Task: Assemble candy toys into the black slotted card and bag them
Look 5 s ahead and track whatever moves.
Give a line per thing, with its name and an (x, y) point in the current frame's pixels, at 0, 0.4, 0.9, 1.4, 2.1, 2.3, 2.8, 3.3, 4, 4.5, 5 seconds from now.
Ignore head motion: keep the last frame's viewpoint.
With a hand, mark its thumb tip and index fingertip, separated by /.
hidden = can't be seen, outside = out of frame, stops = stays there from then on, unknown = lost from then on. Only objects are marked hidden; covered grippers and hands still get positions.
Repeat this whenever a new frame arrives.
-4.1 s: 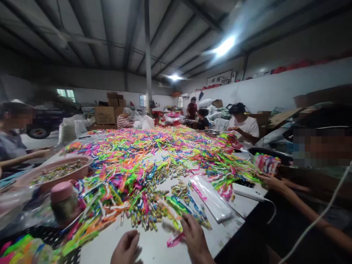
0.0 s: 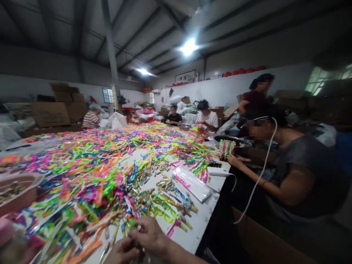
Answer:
green plastic toy: (131, 229) (134, 245) outside outside outside (161, 256) hidden hidden hidden hidden hidden
orange plastic toy: hidden hidden hidden hidden hidden hidden hidden (93, 256) outside outside outside
small candy tube: hidden (156, 242) outside outside outside (172, 244) hidden hidden hidden hidden hidden
small candy tube: hidden hidden hidden hidden hidden hidden hidden (151, 252) outside outside outside
left hand: (141, 249)/(141, 249) (144, 238)/(134, 247) outside outside outside outside (97, 245)/(97, 243) (107, 255)/(108, 255) outside outside outside
right hand: (131, 230)/(134, 235) (157, 249)/(152, 241) outside outside outside (167, 238)/(166, 231) (148, 241)/(144, 241) (142, 256)/(142, 248) outside outside outside

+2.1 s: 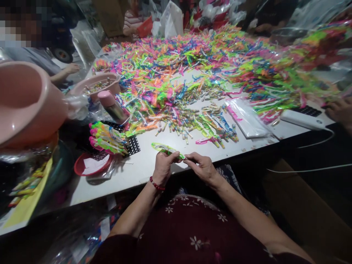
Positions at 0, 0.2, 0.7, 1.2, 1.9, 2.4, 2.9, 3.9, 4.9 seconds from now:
green plastic toy: (167, 150) (195, 147) hidden hidden hidden hidden hidden hidden hidden
orange plastic toy: hidden hidden hidden (152, 126) (181, 158) (164, 146) (166, 148) (209, 116) hidden
orange plastic toy: hidden hidden hidden hidden (152, 126) (152, 126) (152, 126) (151, 126) (162, 138)
small candy tube: (186, 158) (205, 146) hidden hidden hidden hidden hidden hidden hidden
small candy tube: hidden hidden hidden (188, 142) (186, 147) (186, 153) (184, 154) hidden hidden
left hand: (181, 151)/(179, 154) (176, 145)/(173, 146) (155, 126)/(154, 125) (160, 129)/(161, 130) (181, 161)/(181, 163) (172, 144)/(167, 145) (174, 146)/(168, 148) (156, 133)/(158, 131) (166, 132)/(162, 135)
right hand: (184, 162)/(182, 159) (203, 141)/(202, 137) (186, 138)/(183, 137) (181, 140)/(181, 138) (179, 145)/(180, 150) (184, 154)/(181, 148) (182, 156)/(182, 154) (198, 132)/(197, 129) (182, 142)/(179, 140)

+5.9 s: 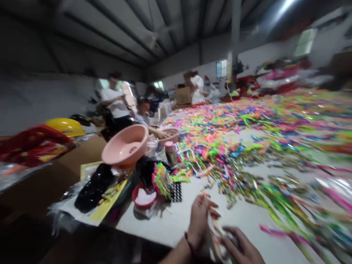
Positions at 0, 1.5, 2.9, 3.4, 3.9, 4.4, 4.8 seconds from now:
orange plastic toy: (213, 219) (217, 258) hidden hidden hidden hidden hidden
orange plastic toy: hidden hidden hidden (203, 166) (212, 205) (214, 208) (216, 211)
small candy tube: hidden hidden (229, 198) (230, 205) (236, 218) (236, 225) (239, 229)
left hand: (208, 193)/(210, 199) (242, 258)/outside (215, 192)/(217, 195) (212, 175)/(209, 175) (220, 201)/(215, 203) (230, 214)/(222, 212) (231, 217)/(226, 216)

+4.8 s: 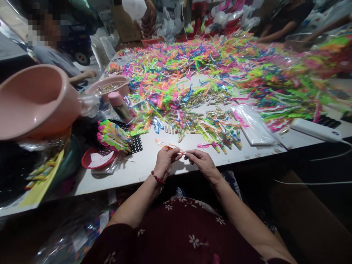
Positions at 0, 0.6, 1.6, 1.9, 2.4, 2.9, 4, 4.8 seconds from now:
blue plastic toy: (156, 127) (156, 127) (161, 134) (162, 141) (167, 147) (168, 149) (211, 119) hidden
blue plastic toy: (160, 124) (160, 124) (160, 124) (160, 124) (160, 124) (160, 124) (162, 122) (160, 143)
small candy tube: hidden hidden (183, 141) (184, 149) (181, 154) (184, 156) hidden hidden
left hand: (180, 148)/(177, 149) (181, 150)/(178, 150) (161, 140)/(158, 138) (166, 143)/(161, 142) (175, 144)/(170, 147) (177, 149)/(174, 149) (165, 126)/(164, 123) (167, 141)/(164, 143)
right hand: (186, 154)/(184, 154) (185, 154)/(184, 157) (183, 142)/(182, 141) (185, 151)/(183, 147) (182, 156)/(182, 153) (184, 156)/(183, 155) (200, 129)/(200, 125) (178, 151)/(176, 151)

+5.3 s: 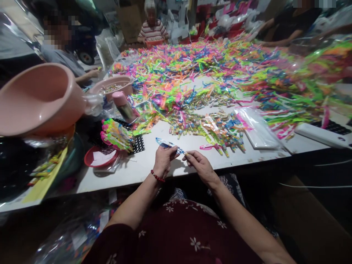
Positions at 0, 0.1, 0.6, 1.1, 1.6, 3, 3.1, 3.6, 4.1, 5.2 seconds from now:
blue plastic toy: (170, 146) (170, 146) (172, 148) (211, 124) hidden hidden hidden hidden hidden hidden
green plastic toy: hidden hidden hidden hidden hidden (168, 148) (170, 148) (172, 149) (172, 149) (180, 148)
small candy tube: (186, 155) (186, 156) (188, 157) (220, 136) hidden hidden hidden hidden hidden hidden
small candy tube: hidden hidden hidden hidden (178, 134) (185, 157) (185, 157) (187, 157) (187, 158) (195, 154)
left hand: (179, 146)/(173, 145) (180, 147)/(174, 146) (182, 149)/(176, 149) (167, 135)/(165, 133) (168, 136)/(169, 136) (179, 146)/(174, 149) (180, 147)/(174, 150) (181, 147)/(176, 151) (181, 149)/(177, 150) (184, 145)/(182, 149)
right hand: (187, 155)/(184, 155) (188, 154)/(184, 155) (189, 156)/(188, 158) (211, 135)/(213, 131) (177, 139)/(177, 137) (185, 158)/(185, 156) (185, 158)/(185, 156) (185, 160)/(187, 156) (186, 159)/(186, 158) (195, 151)/(196, 150)

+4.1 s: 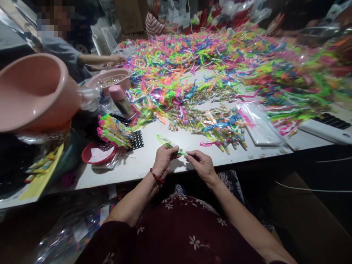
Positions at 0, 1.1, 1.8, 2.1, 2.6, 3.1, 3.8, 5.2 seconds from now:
green plastic toy: (171, 146) (179, 144) hidden hidden hidden hidden hidden hidden
orange plastic toy: (161, 118) (161, 118) (155, 115) (155, 131) (167, 150) (181, 161) (174, 177) (179, 181)
small candy tube: (187, 155) (195, 150) hidden hidden hidden hidden hidden hidden
small candy tube: hidden hidden (172, 127) (176, 129) (187, 139) (189, 151) (188, 158) (196, 173)
left hand: (181, 145)/(176, 147) (184, 141)/(181, 146) (161, 119)/(158, 114) (158, 132)/(149, 122) (172, 148)/(170, 145) (185, 158)/(180, 163) (185, 161)/(183, 163) (196, 177)/(190, 182)
right hand: (186, 156)/(185, 154) (194, 148)/(196, 147) (177, 131)/(172, 132) (176, 132)/(175, 133) (184, 139)/(184, 136) (187, 152)/(186, 150) (189, 159)/(186, 155) (198, 176)/(192, 172)

